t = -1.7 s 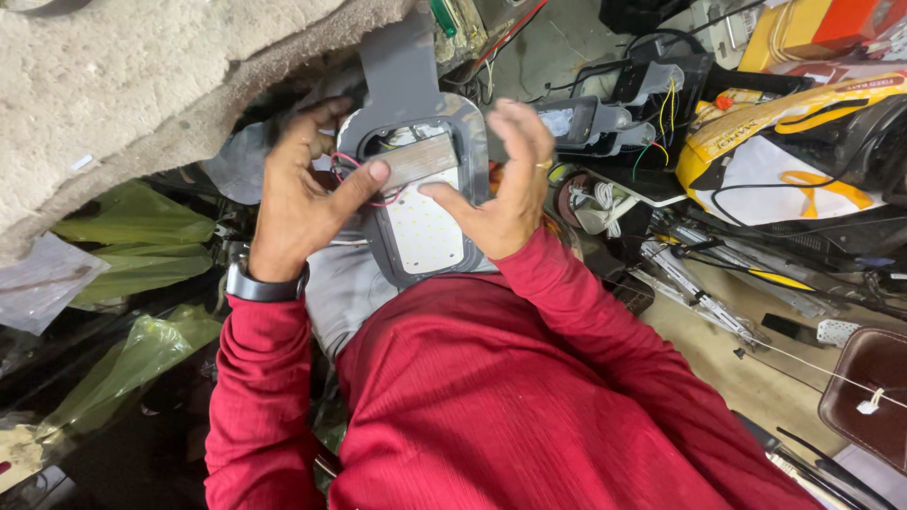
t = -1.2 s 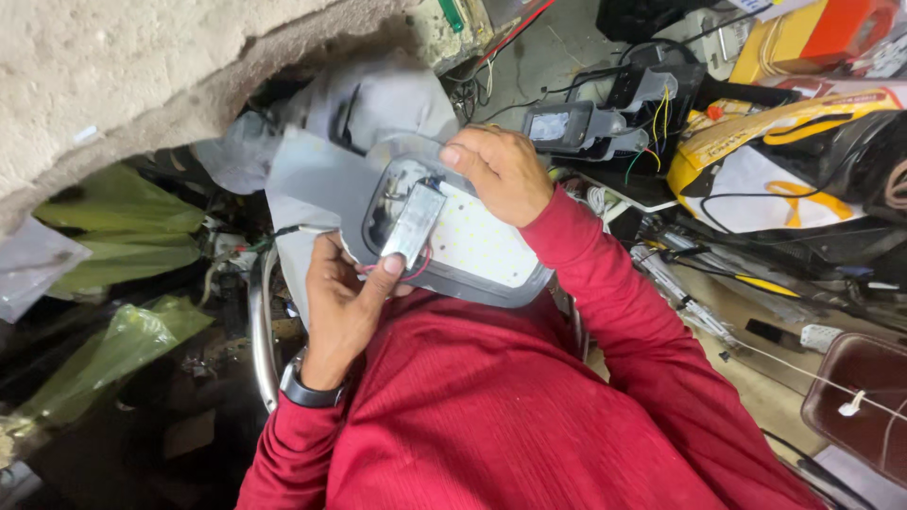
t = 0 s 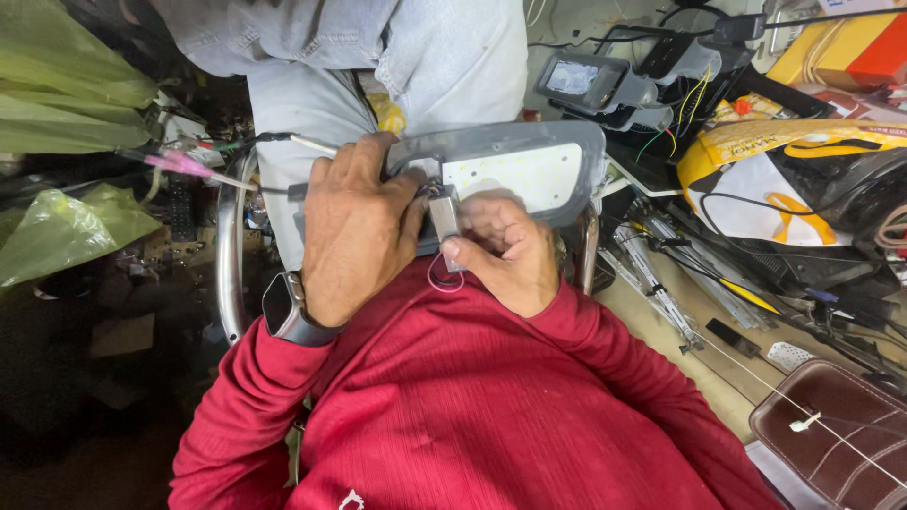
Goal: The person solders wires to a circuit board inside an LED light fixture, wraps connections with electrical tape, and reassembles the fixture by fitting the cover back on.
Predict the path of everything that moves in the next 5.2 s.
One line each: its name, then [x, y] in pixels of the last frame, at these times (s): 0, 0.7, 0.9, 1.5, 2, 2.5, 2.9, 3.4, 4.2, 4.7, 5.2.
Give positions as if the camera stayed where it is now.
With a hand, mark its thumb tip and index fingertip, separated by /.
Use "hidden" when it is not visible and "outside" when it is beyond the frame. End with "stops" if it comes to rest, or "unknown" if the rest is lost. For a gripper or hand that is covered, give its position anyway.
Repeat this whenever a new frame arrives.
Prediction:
silver LED driver with wires: [445, 224] [446, 216] [444, 211] [439, 196] [439, 210] [438, 210] [435, 207] [436, 200] [425, 198] stops
left hand: [419, 207]/[418, 174] [397, 213]/[400, 176] [380, 206]/[390, 163] [408, 224]/[407, 170] [413, 215]/[411, 170] [415, 222]/[425, 169] [437, 250]/[424, 170] [421, 252]/[417, 153] [421, 267]/[413, 256] [389, 259]/[400, 236] [414, 248]/[379, 113]
right hand: [448, 243]/[461, 205] [449, 240]/[459, 203] [448, 232]/[458, 197] [437, 226]/[455, 221] [455, 248]/[480, 211] [456, 246]/[456, 229] [454, 250]/[455, 227] [457, 235]/[462, 209] [446, 234]/[459, 225] stops

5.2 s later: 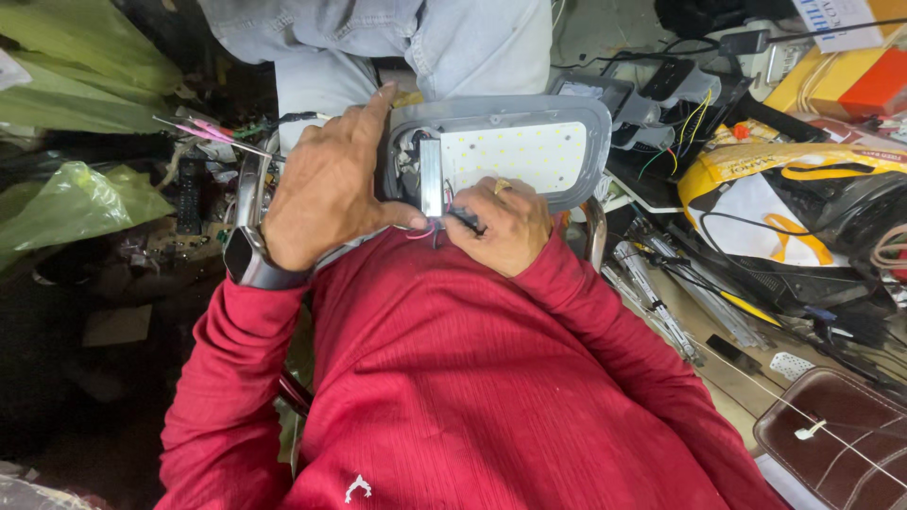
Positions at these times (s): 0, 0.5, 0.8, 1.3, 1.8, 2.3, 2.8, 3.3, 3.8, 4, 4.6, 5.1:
grey LED street light fixture: [475, 156] [508, 85] [484, 24] [485, 16] [485, 18] [480, 31] [470, 48] [477, 59] [492, 52] [492, 50] [487, 58] [496, 48]
silver LED driver with wires: [432, 177] [468, 144] [490, 92] [486, 87] [483, 84] [477, 104] [465, 126] [468, 132] [485, 122] [486, 125] [479, 131] [496, 124]
left hand: [419, 226]/[392, 91] [432, 152]/[426, 94] [480, 114]/[446, 82] [501, 133]/[460, 73] [507, 140]/[456, 69] [468, 95]/[445, 68] [481, 116]/[431, 72] [486, 123]/[435, 82] [464, 114]/[453, 85] [464, 115]/[454, 84] [485, 128]/[442, 89] [469, 140]/[485, 85]
right hand: [450, 216]/[463, 208] [504, 192]/[510, 170] [541, 117]/[544, 73] [515, 110]/[515, 64] [505, 97]/[511, 58] [497, 124]/[529, 57] [552, 119]/[538, 84] [509, 130]/[517, 80] [563, 149]/[599, 91] [537, 182]/[571, 126] [516, 189]/[522, 161] [510, 180]/[561, 115]

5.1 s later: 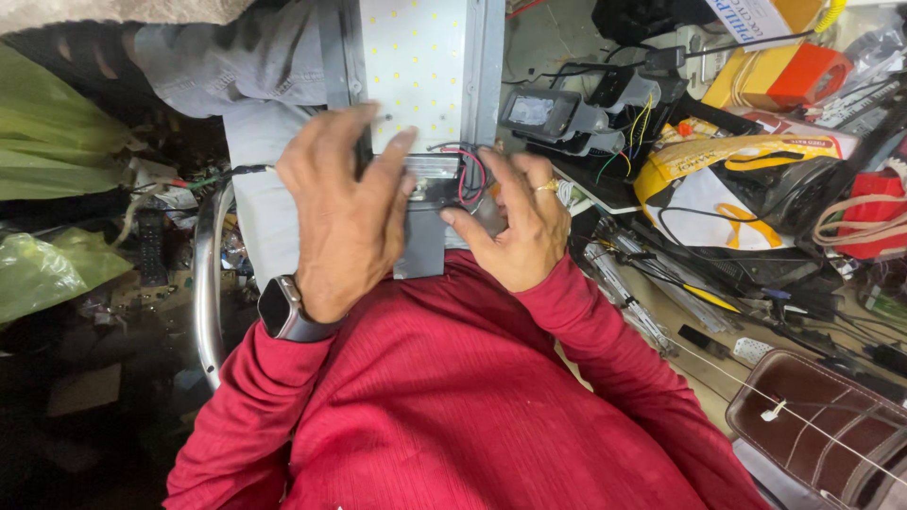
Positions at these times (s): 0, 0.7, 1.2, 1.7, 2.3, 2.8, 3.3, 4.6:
grey LED street light fixture: [415, 96] [411, 102] [414, 110] [411, 117] [398, 109] [398, 103] [409, 107] [396, 114]
silver LED driver with wires: [422, 167] [420, 169] [419, 173] [421, 171] [400, 167] [401, 166] [410, 166] [407, 177]
left hand: [400, 184]/[405, 133] [418, 224]/[431, 184] [403, 218]/[413, 189] [402, 211]/[410, 188] [411, 226]/[422, 186] [415, 226]/[417, 187] [401, 223]/[422, 188] [408, 218]/[430, 171]
right hand: [449, 215]/[487, 153] [462, 233]/[436, 210] [460, 215]/[434, 204] [442, 199]/[475, 173] [449, 199]/[443, 181] [443, 217]/[445, 183] [443, 191]/[454, 176] [439, 202]/[448, 190]

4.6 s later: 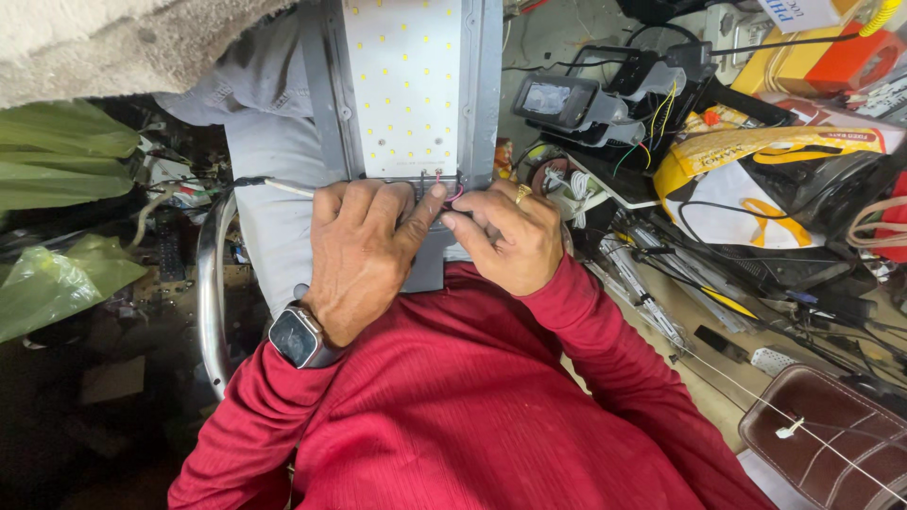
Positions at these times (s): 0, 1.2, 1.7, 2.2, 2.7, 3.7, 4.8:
grey LED street light fixture: [408, 120] [400, 102] [404, 107] [413, 107] [416, 108] [414, 103] [412, 101]
silver LED driver with wires: [417, 187] [402, 174] stops
yellow soldering iron: hidden [904, 23] [635, 222] [589, 207] stops
left hand: [415, 230]/[441, 183] [418, 222]/[425, 180] [438, 230]/[433, 181] [452, 249]/[435, 186] [449, 245]/[435, 186] stops
right hand: [448, 214]/[459, 203] outside [639, 215]/[637, 196] [577, 197]/[577, 181] [569, 198]/[574, 183] [586, 198]/[584, 181] [580, 203]/[580, 184]

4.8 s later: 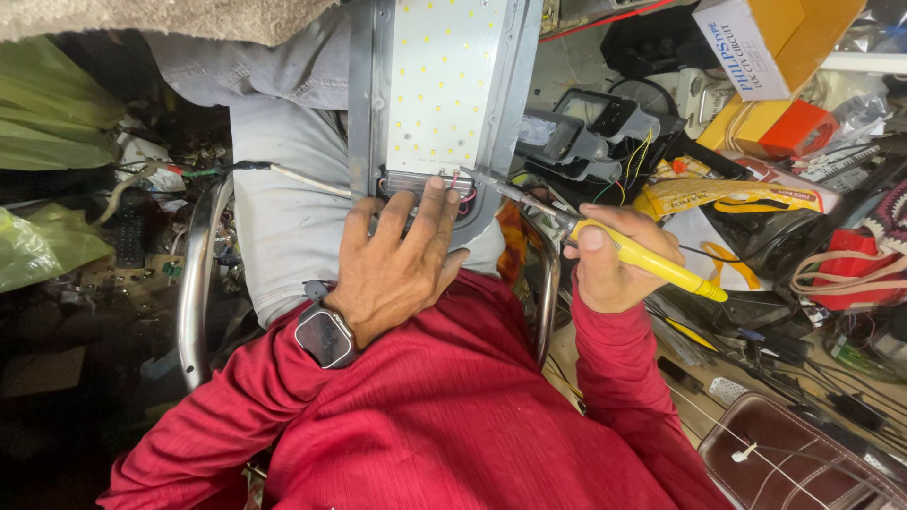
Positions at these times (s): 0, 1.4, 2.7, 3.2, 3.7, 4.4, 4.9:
grey LED street light fixture: [438, 116] [436, 121] [385, 117] [409, 132] [445, 131] stops
silver LED driver with wires: [424, 184] [421, 186] [370, 191] [397, 201] [431, 197] stops
yellow soldering iron: [598, 235] [637, 222] hidden hidden hidden hidden hidden
left hand: [459, 253]/[452, 195] [458, 251]/[450, 191] [405, 273]/[392, 207] [416, 265]/[414, 206] [399, 197]/[342, 129] [412, 192]/[404, 160] [389, 184]/[394, 152]
right hand: [594, 233]/[592, 213] [665, 228]/[653, 206] [650, 57]/[648, 37] [463, 239]/[470, 232] [462, 208]/[522, 156] [457, 199]/[478, 175] [524, 197]/[505, 194]

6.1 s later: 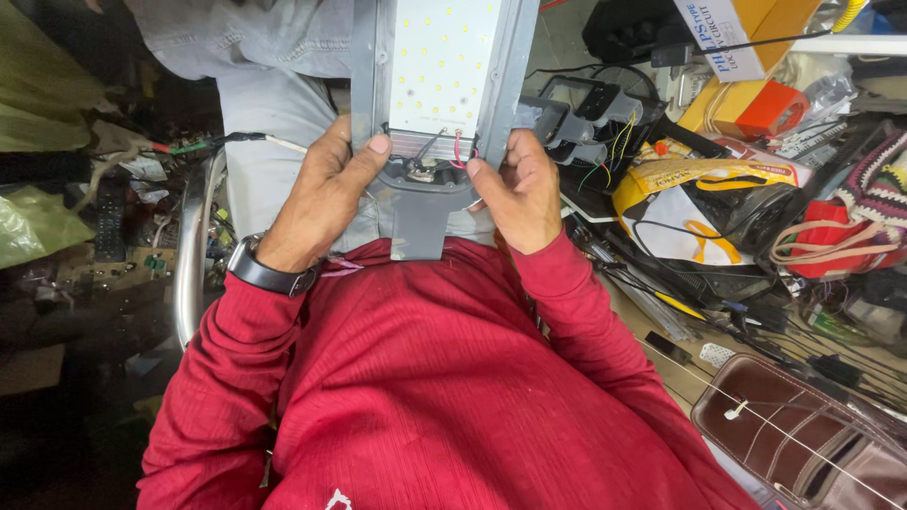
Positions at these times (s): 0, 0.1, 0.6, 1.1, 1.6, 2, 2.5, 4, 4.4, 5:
grey LED street light fixture: [438, 82] [437, 83] [435, 80] [514, 79] hidden hidden hidden hidden hidden hidden
silver LED driver with wires: [428, 146] [428, 145] [426, 144] [470, 172] [282, 74] hidden hidden hidden hidden hidden
left hand: [385, 139]/[397, 118] [390, 144]/[396, 118] [389, 140]/[395, 119] [416, 159]/[442, 125] unknown
right hand: [476, 163]/[484, 150] [473, 163]/[480, 141] [465, 167]/[481, 141] [573, 129]/[538, 96] outside unknown

